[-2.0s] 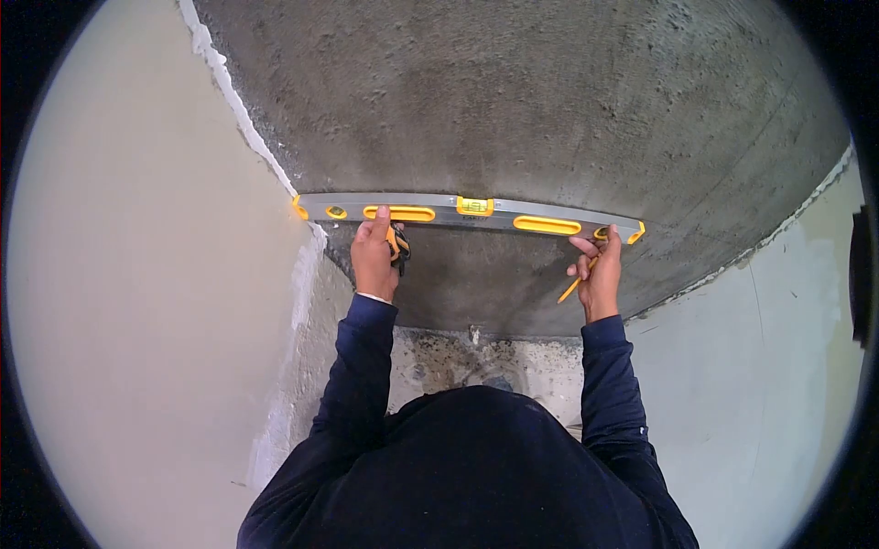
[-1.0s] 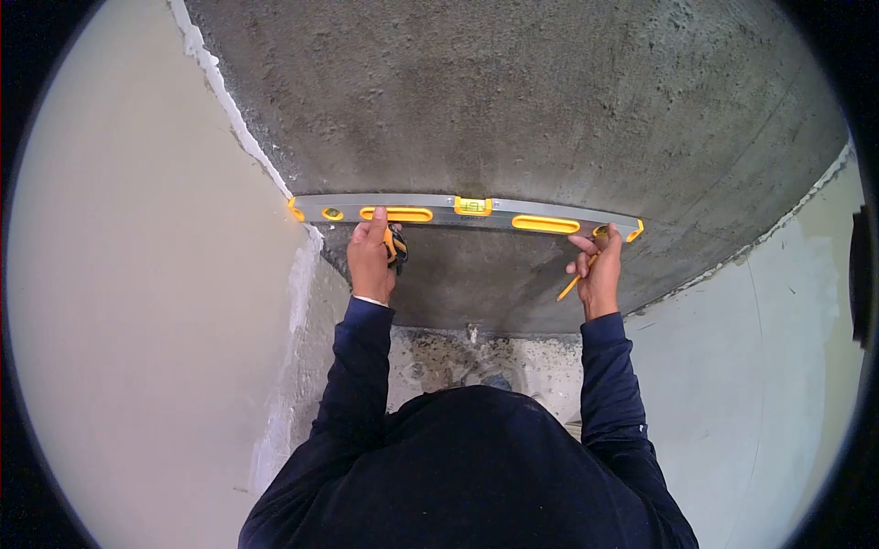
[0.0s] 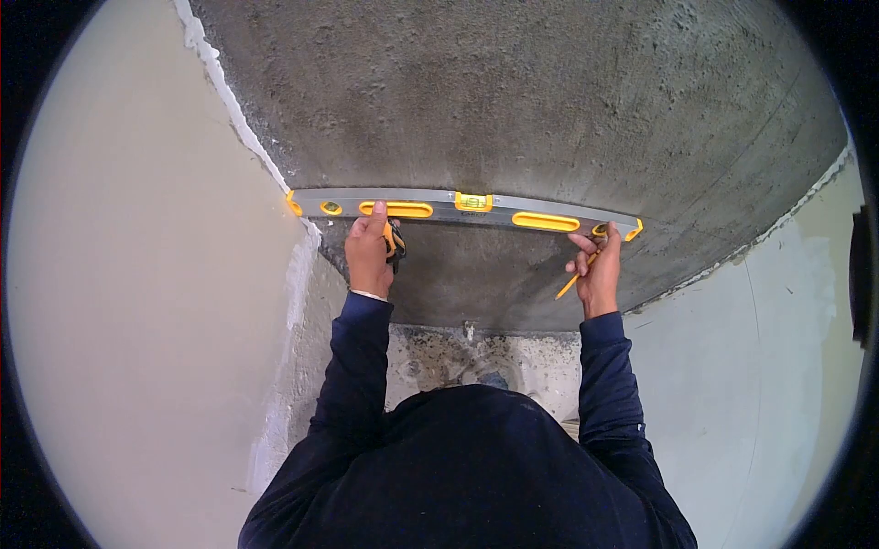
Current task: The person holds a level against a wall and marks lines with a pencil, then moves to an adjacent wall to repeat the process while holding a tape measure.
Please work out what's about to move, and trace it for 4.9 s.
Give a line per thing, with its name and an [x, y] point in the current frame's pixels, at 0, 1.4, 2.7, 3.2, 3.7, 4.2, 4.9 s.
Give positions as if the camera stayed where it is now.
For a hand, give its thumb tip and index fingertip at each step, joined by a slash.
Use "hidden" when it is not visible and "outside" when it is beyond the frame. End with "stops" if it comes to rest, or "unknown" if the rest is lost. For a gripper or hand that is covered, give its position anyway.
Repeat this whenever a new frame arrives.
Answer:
right hand: [613, 225]/[589, 228] [633, 222]/[603, 229] stops

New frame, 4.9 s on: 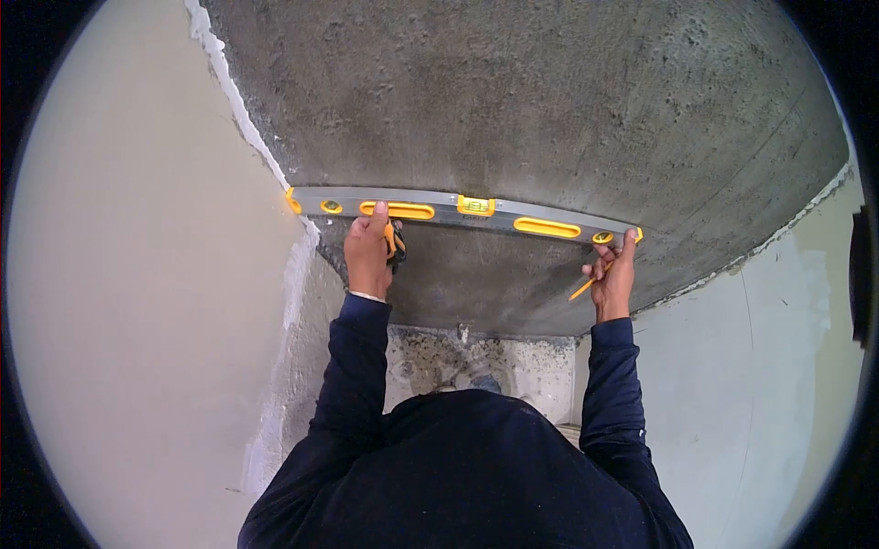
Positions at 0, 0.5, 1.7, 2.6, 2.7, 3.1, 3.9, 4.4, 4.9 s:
yellow pencil: [588, 283] [576, 320] [590, 290] [590, 287] [591, 288] [590, 288] [573, 324] [594, 290] [595, 288]
left hand: [379, 203]/[383, 218] [379, 203]/[385, 218] [380, 202]/[391, 211] [378, 204]/[388, 215] [378, 204]/[387, 215] [378, 204]/[386, 216] [374, 204]/[390, 215] stops
right hand: [634, 232]/[604, 238] [616, 264]/[585, 271] [632, 235]/[613, 240] [632, 234]/[616, 236] [632, 234]/[616, 236] [632, 234]/[615, 236] [610, 267]/[588, 271] [635, 236]/[617, 243] [635, 234]/[618, 240]

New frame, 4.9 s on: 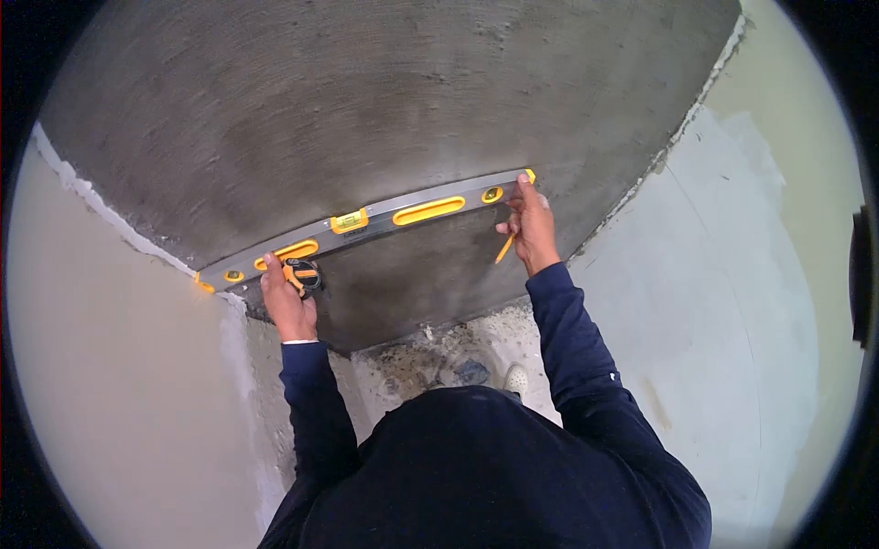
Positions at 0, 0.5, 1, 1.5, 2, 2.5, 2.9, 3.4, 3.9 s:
yellow pencil: [507, 246] [505, 244] [505, 244] [507, 253] [493, 334] [531, 216] [520, 204] stops
right hand: [524, 177]/[514, 189] [523, 176]/[512, 189] [524, 176]/[513, 188] [531, 190]/[517, 201] [505, 290]/[490, 316] [543, 187]/[531, 192] [532, 181]/[524, 176] stops

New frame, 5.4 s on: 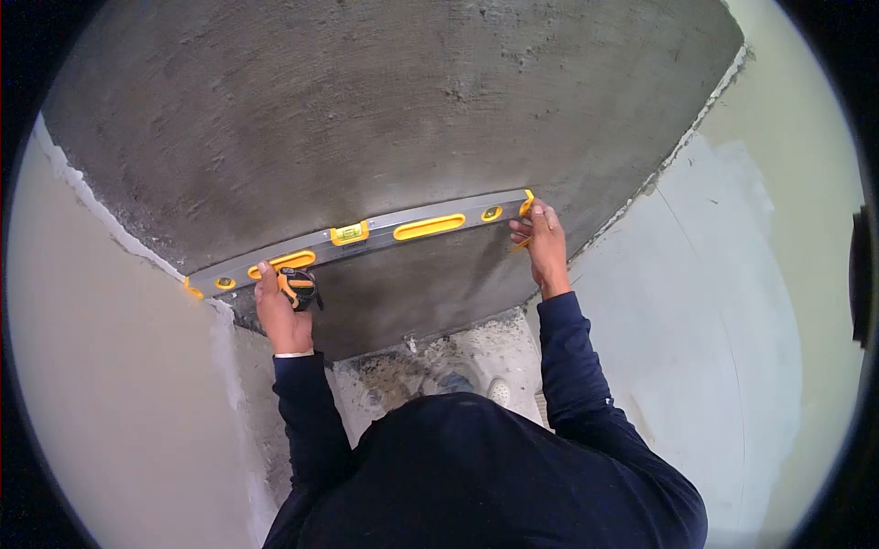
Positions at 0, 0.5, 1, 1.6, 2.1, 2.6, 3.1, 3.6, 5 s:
orange and black tape measure: [297, 288] [297, 287] [298, 286] [291, 285] [292, 279] [294, 273] [288, 269] hidden [295, 284]
yellow pencil: [522, 243] [520, 242] [543, 250] [292, 291] [188, 286] [181, 300] [181, 295] [182, 292] [320, 250]
left hand: [260, 263]/[277, 264] [258, 263]/[279, 263] [259, 265]/[277, 268] [257, 273]/[268, 270] [254, 288]/[270, 264] [266, 272]/[276, 260] [260, 288]/[271, 268] [268, 293]/[278, 271] [260, 266]/[270, 269]
right hand: [539, 206]/[529, 201] [537, 205]/[527, 200] [572, 222]/[551, 226] [286, 295]/[277, 281] [208, 299]/[205, 290] [198, 313]/[197, 304] [198, 309]/[201, 299] [206, 306]/[205, 296] [325, 269]/[325, 260]

